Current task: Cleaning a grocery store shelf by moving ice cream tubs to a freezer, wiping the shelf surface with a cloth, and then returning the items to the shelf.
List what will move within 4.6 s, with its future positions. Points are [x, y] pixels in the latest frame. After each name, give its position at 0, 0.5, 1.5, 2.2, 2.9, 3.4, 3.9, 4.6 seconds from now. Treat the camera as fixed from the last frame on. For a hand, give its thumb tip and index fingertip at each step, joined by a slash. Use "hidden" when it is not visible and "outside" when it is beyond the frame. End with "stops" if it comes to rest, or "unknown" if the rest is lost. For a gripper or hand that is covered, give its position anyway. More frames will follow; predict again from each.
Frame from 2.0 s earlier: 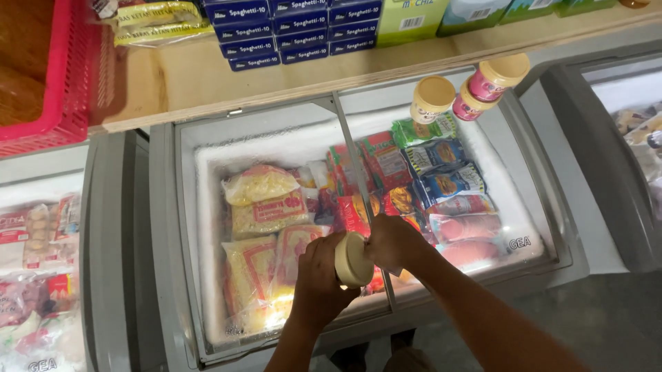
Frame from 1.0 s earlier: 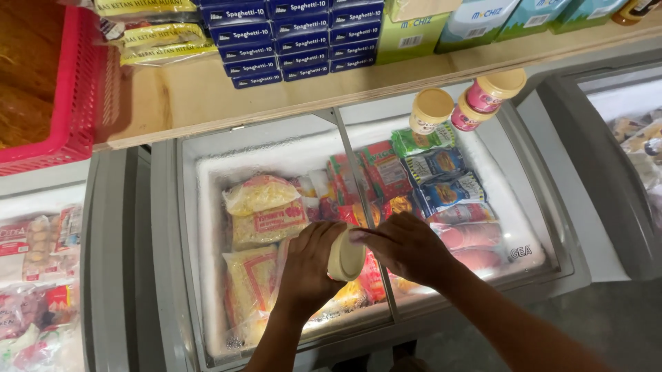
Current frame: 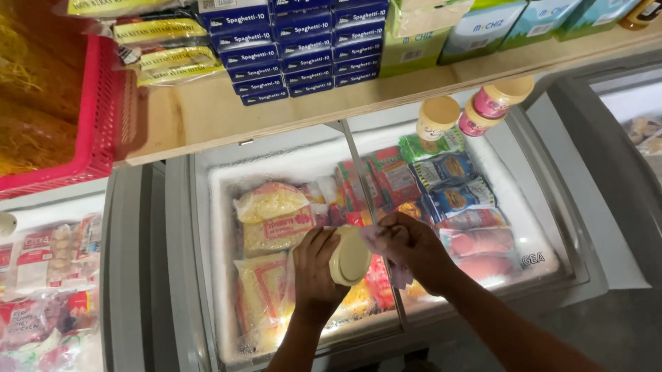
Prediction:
cream Collins tub with tan-brown label: [345, 256] [353, 258] [350, 244] outside hidden outside outside outside
pink cleaning cloth: [385, 248] [377, 280] [403, 252] [464, 84] outside outside outside outside
left hand: [357, 263]/[335, 235] [353, 265]/[352, 238] [377, 257]/[330, 220] [396, 74]/outside outside outside outside outside
right hand: [389, 231]/[382, 231] [366, 285]/[359, 283] [398, 253]/[399, 248] [452, 77]/[450, 57] outside outside outside outside

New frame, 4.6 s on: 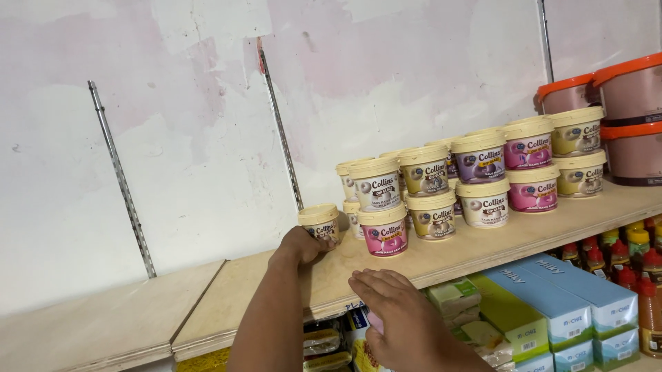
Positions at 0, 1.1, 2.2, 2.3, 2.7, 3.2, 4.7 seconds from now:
pink cleaning cloth: [374, 321] [375, 324] outside outside outside outside outside
left hand: [334, 247]/[320, 244] [331, 251]/[316, 247] outside outside outside outside outside
right hand: [378, 325]/[356, 280] [380, 327]/[357, 281] outside outside outside outside outside

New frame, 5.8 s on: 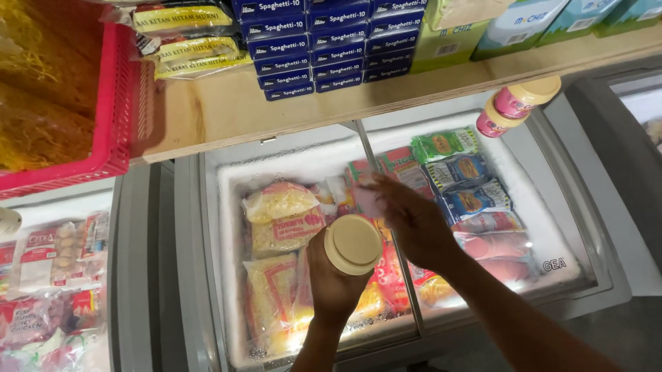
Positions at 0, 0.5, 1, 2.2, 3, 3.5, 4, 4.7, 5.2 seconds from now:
cream Collins tub with white label: [352, 246] [351, 243] [375, 199] hidden outside outside outside outside hidden
pink cleaning cloth: [369, 199] [376, 225] [406, 255] outside outside outside outside outside [400, 188]
left hand: [376, 256]/[341, 224] [356, 238]/[355, 221] [383, 214]/[383, 187] unknown
right hand: [386, 201]/[373, 182] [385, 240]/[373, 233] [426, 225]/[424, 231] outside outside outside outside unknown

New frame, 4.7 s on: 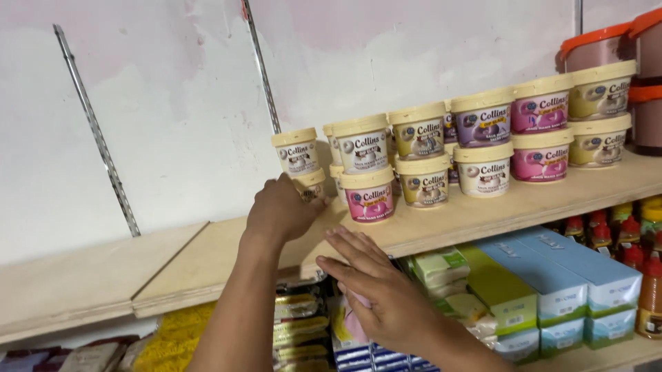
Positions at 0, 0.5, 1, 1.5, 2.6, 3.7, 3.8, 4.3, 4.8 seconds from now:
cream Collins tub with pink label: [569, 359] [569, 359] [569, 359] [580, 351] outside outside stops
pink cleaning cloth: [356, 313] outside hidden hidden hidden outside outside outside outside
left hand: [327, 202]/[297, 188] outside outside outside/[515, 355] outside outside outside outside outside
right hand: [348, 291]/[320, 256] outside outside/[573, 339] outside/[567, 342] outside outside outside outside outside

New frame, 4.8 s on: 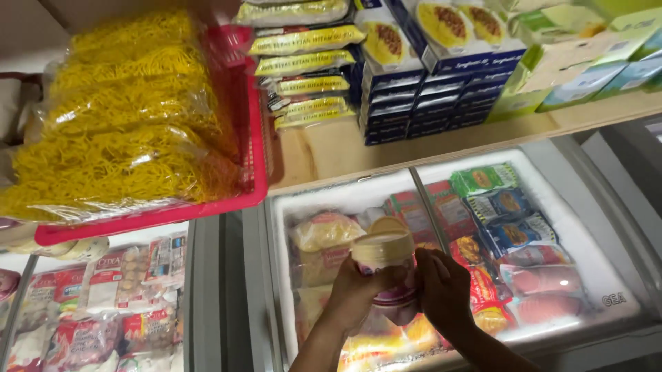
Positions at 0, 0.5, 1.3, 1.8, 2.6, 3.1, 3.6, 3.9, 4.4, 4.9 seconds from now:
cream Collins tub with pink label: [385, 267] hidden outside outside outside hidden hidden hidden hidden hidden
cream Collins tub with pink label: [389, 226] [389, 226] hidden hidden hidden hidden [401, 242] [397, 249] [388, 284] [381, 281]
pink cleaning cloth: [404, 308] [505, 182] [535, 92] [548, 103] [551, 108] [468, 189] [429, 256] [418, 252] [400, 246] [383, 275]
left hand: [397, 270]/[390, 244] [637, 107]/outside outside outside outside [500, 76]/[499, 69] [411, 263]/[369, 223] [424, 260]/[392, 237] [410, 293]/[389, 261] [413, 297]/[400, 267]
right hand: [425, 256]/[422, 276] [549, 98]/[542, 67] outside outside outside [508, 144]/[489, 136] [428, 233]/[433, 217] [405, 251]/[399, 239] [397, 277]/[388, 254] [393, 274]/[386, 260]

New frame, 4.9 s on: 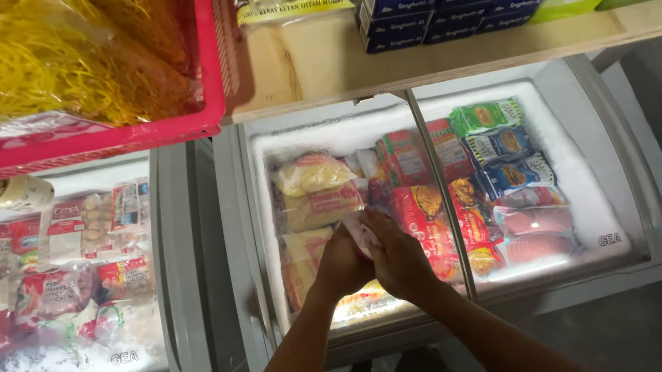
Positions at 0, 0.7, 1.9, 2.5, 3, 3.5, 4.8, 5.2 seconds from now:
cream Collins tub with pink label: [357, 238] [346, 221] hidden hidden hidden hidden hidden hidden
pink cleaning cloth: [359, 231] [369, 269] outside hidden outside outside hidden hidden
left hand: [392, 256]/[380, 222] [330, 214]/[361, 221] unknown
right hand: [370, 231]/[363, 214] [408, 265]/[395, 268] unknown

